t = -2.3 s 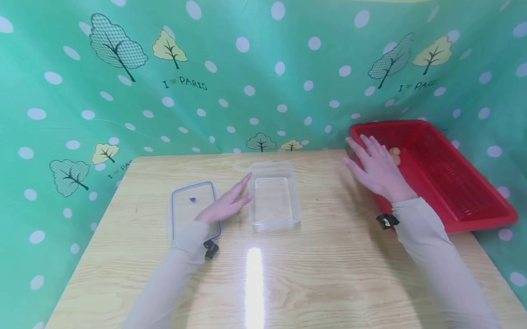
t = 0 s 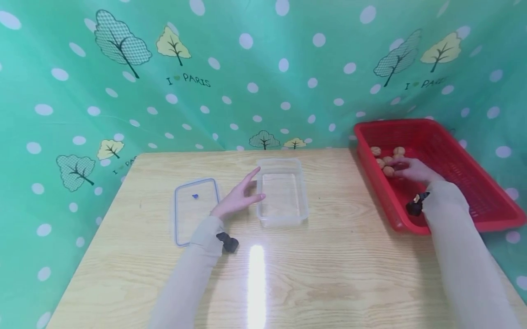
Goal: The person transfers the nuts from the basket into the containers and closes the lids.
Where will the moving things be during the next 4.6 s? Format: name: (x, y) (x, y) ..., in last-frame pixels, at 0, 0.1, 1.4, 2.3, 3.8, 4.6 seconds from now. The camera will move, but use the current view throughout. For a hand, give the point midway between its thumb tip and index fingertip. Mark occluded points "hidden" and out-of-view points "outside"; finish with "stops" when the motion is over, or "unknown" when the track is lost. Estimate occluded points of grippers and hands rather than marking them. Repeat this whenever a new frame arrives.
brown walnut: (389, 171) (389, 171) (383, 158) (384, 148) (336, 156) (309, 172)
right hand: (387, 168) (388, 171) (385, 158) (387, 151) (337, 156) (309, 173)

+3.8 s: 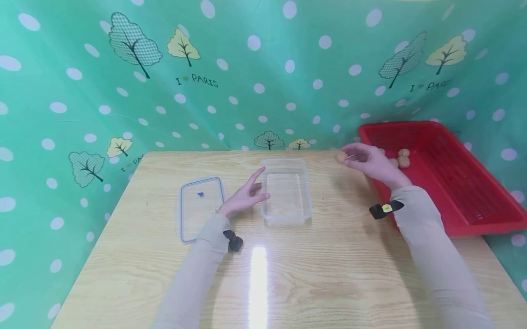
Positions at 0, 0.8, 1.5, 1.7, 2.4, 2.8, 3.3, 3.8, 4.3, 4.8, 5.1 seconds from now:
brown walnut: (341, 156) (313, 172) (292, 166) (284, 161) (272, 159) (270, 166) (270, 172) (271, 179) stops
right hand: (341, 156) (313, 173) (291, 166) (282, 161) (270, 159) (268, 165) (267, 172) (269, 175) (267, 175) (270, 171) (270, 170)

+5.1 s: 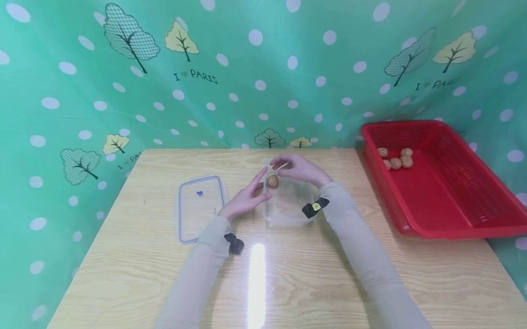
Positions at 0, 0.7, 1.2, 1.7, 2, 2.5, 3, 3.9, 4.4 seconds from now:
right hand: (271, 169) (280, 174) (295, 173) (319, 170) (331, 162) (348, 154) (367, 154) (384, 154) (386, 161)

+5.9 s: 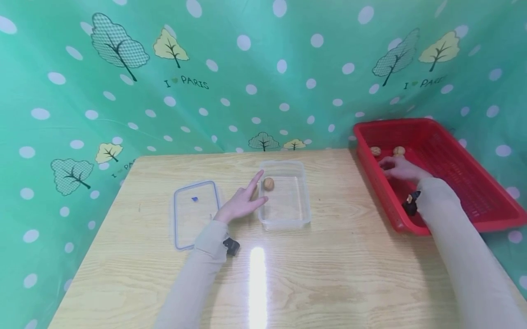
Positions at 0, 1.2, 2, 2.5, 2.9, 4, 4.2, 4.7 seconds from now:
brown walnut: (385, 166) (384, 142) (360, 137) (341, 149) (326, 160) (292, 174) (289, 173) (279, 173)
right hand: (378, 172) (386, 141) (360, 135) (339, 148) (323, 159) (289, 174) (285, 171) (274, 173)

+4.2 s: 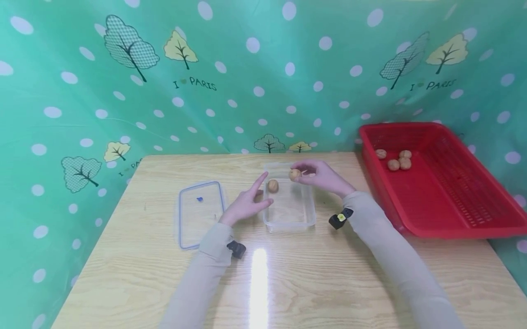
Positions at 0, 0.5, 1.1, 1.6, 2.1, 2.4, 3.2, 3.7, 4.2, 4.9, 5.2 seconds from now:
brown walnut: (295, 175) (285, 175) (279, 180) (281, 180) (282, 182) (281, 185) stops
right hand: (291, 173) (280, 174) (275, 179) (276, 180) (276, 179) (276, 176) (296, 172) (308, 169) (322, 163) (348, 154) (361, 151)

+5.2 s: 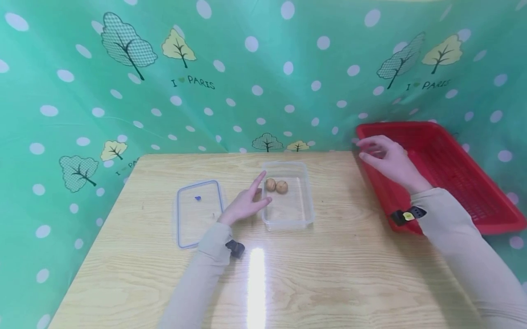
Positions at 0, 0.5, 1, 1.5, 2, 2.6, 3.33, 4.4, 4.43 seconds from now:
right hand: (358, 150) (374, 145) (384, 144) (388, 147) (392, 155) (388, 161) unknown

